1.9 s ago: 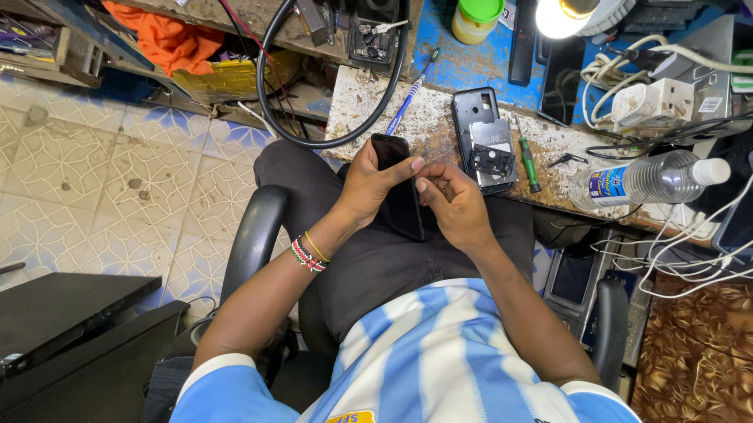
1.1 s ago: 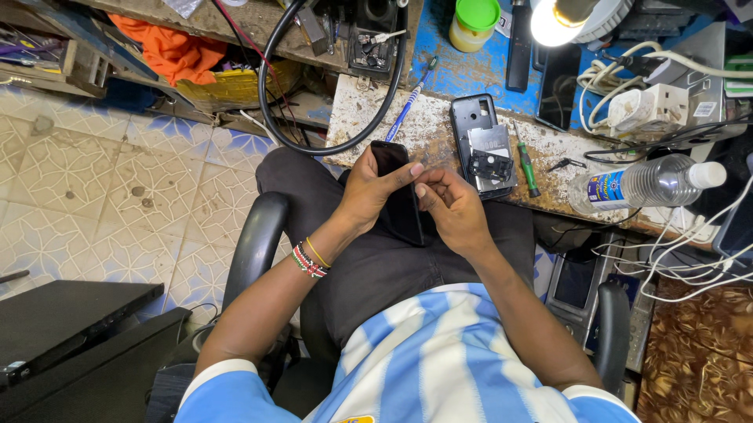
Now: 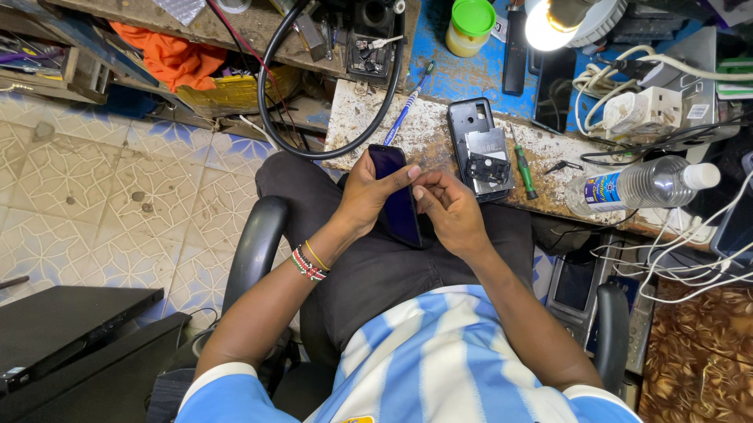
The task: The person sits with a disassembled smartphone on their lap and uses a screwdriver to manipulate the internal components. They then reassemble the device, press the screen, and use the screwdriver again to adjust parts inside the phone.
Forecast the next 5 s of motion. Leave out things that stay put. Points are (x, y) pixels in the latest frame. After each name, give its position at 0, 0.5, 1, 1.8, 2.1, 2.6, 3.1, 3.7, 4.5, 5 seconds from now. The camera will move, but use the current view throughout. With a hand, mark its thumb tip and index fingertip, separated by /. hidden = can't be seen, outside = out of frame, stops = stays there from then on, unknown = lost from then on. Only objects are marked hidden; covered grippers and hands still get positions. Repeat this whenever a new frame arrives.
black smartphone with open back: (397, 197) (386, 179) (405, 170) (384, 171) (389, 178) (387, 183) (380, 180) (388, 186) (393, 186) (386, 192)
left hand: (414, 173)/(391, 170) (391, 152)/(374, 155) (362, 149)/(411, 155) (341, 144)/(409, 151) (354, 152)/(416, 161) (351, 162)/(415, 177) (336, 146)/(416, 185) (350, 159)/(420, 192) (359, 149)/(423, 161) (405, 177)/(404, 167)
right hand: (419, 196)/(416, 191) (421, 204)/(403, 212) (438, 195)/(418, 214) (389, 226)/(387, 228) (396, 225)/(392, 230) (390, 231)/(393, 239) (388, 233)/(391, 241) (385, 235)/(387, 247) (391, 234)/(389, 254) (384, 237)/(387, 253)

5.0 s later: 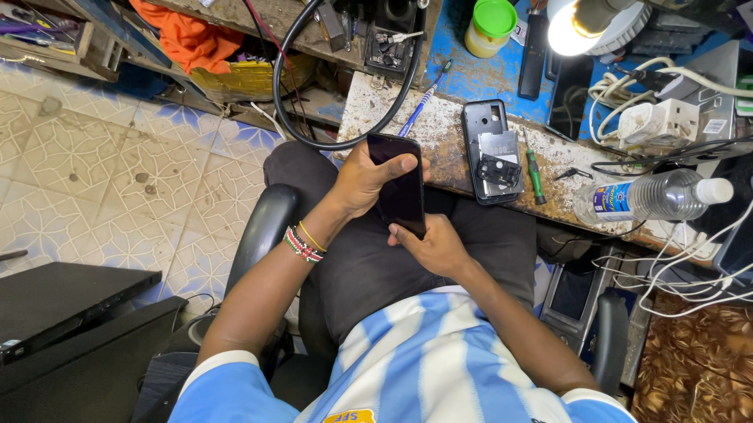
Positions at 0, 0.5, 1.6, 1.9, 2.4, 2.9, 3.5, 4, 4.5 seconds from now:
black smartphone with open back: (399, 186) (401, 184) (412, 177) (419, 176) (416, 175) (425, 199) (429, 197) (417, 187) (412, 181)
left hand: (420, 171)/(419, 162) (421, 166)/(426, 143) (426, 195)/(428, 174) (384, 145)/(458, 188) (382, 146)/(458, 181) (399, 168)/(451, 196) (400, 172)/(437, 200) (394, 155)/(395, 137) (387, 155)/(412, 154)
right hand: (393, 232)/(395, 247) (395, 226)/(402, 256) (407, 227)/(404, 251) (398, 231)/(392, 258) (391, 238)/(390, 252) (401, 228)/(389, 228) (400, 228)/(394, 235) (400, 223)/(406, 234) (404, 223)/(408, 244)

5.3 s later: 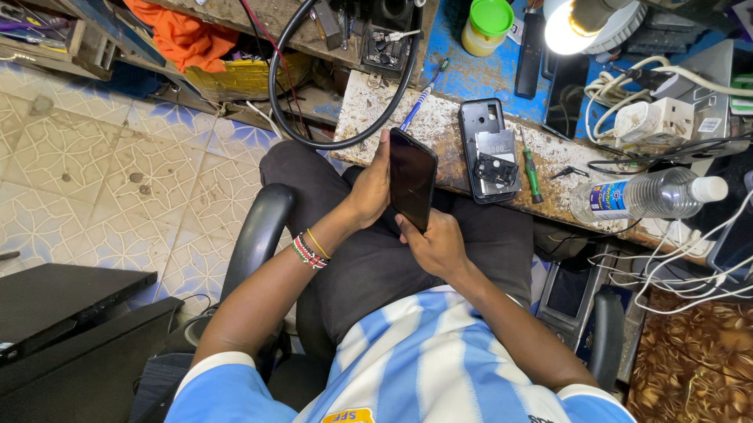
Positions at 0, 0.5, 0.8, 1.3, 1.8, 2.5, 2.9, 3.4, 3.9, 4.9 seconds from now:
black smartphone with open back: (412, 180) (402, 169) (395, 163) (401, 167) (403, 168) (405, 173) (405, 173) (396, 171) (401, 181) (412, 206)
left hand: (385, 149)/(417, 153) (427, 172)/(405, 130) (414, 150)/(391, 128) (419, 155)/(398, 136) (420, 156)/(399, 135) (419, 164)/(401, 154) (420, 162)/(406, 149) (385, 134)/(435, 148) (390, 138)/(446, 157) (423, 185)/(441, 188)
right hand: (403, 222)/(406, 245) (394, 221)/(412, 236) (394, 221)/(414, 234) (401, 217)/(427, 240) (389, 221)/(423, 246) (390, 220)/(419, 242) (394, 217)/(419, 244) (391, 233)/(411, 237) (409, 220)/(415, 217) (429, 204)/(433, 200)

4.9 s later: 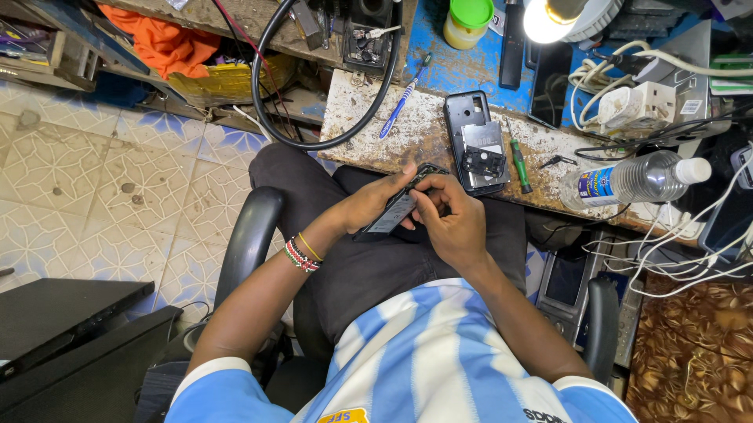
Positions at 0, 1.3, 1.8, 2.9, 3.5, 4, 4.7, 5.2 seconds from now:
black smartphone with open back: (400, 201) (401, 194) (396, 183) (418, 184) (420, 187) (418, 186) (418, 184) (422, 180)
left hand: (410, 179)/(430, 182) (384, 157)/(400, 159) (383, 137)/(409, 167) (421, 192)/(426, 153) (418, 189)/(432, 157) (417, 193)/(430, 163) (417, 185)/(431, 161) (427, 193)/(439, 164)
right hand: (417, 198)/(420, 193) (414, 206)/(411, 184) (526, 161)/(528, 149) (435, 186)/(439, 182) (436, 189)/(441, 186) (432, 186)/(435, 183) (437, 182)/(444, 180) (441, 182)/(449, 180)

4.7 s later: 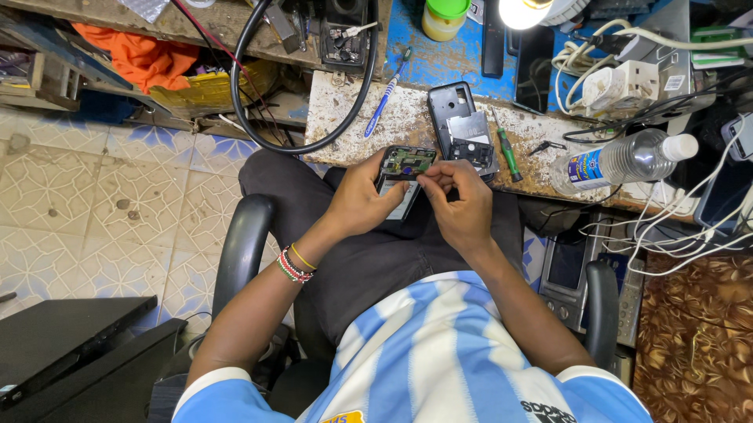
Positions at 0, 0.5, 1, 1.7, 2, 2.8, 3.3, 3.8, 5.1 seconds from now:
black smartphone with open back: (404, 183) (406, 179) (407, 181) (403, 186) (395, 191) (364, 160) (370, 167) (375, 170) (377, 176)
blue and white toothbrush: (387, 94) (387, 94) (387, 94) (387, 94) (387, 94) (392, 92) (429, 125) (437, 165) (428, 163)
left hand: (402, 184)/(415, 159) (411, 192)/(421, 162) (410, 195)/(420, 165) (405, 187)/(414, 162) (404, 180)/(403, 162) (370, 148)/(363, 134) (376, 158)/(370, 139) (381, 160)/(377, 144) (378, 166)/(378, 146)
right hand: (423, 180)/(430, 177) (426, 179)/(433, 177) (425, 182)/(431, 179) (425, 182)/(429, 174) (420, 185)/(416, 173) (384, 100)/(401, 112) (450, 157)/(449, 144) (461, 165)/(459, 174) (445, 173)/(441, 161)

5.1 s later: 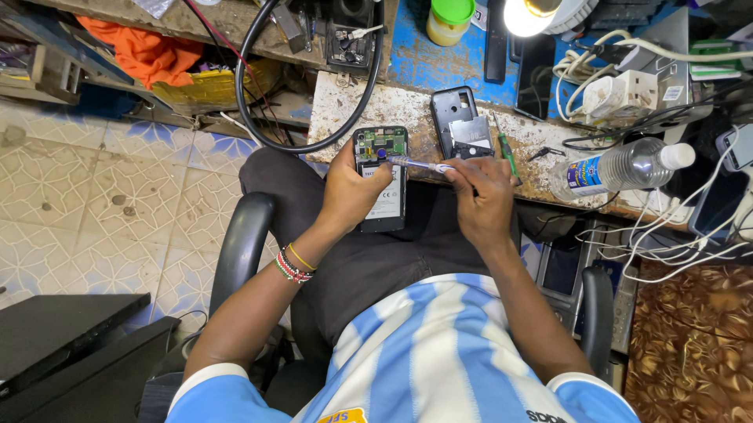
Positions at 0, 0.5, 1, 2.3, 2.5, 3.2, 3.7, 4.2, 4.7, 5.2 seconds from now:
blue and white toothbrush: (432, 167) (448, 163) (441, 166) (441, 165) (462, 160) (459, 167) (462, 163) (447, 170) (444, 171) (437, 171)
right hand: (449, 177)/(445, 166) (459, 173)/(460, 164) (453, 174)/(465, 169) (450, 172)/(463, 165) (471, 167)/(483, 166) (468, 175)/(479, 171) (472, 172)/(484, 170) (458, 178)/(470, 171) (455, 180)/(466, 173) (447, 182)/(457, 176)

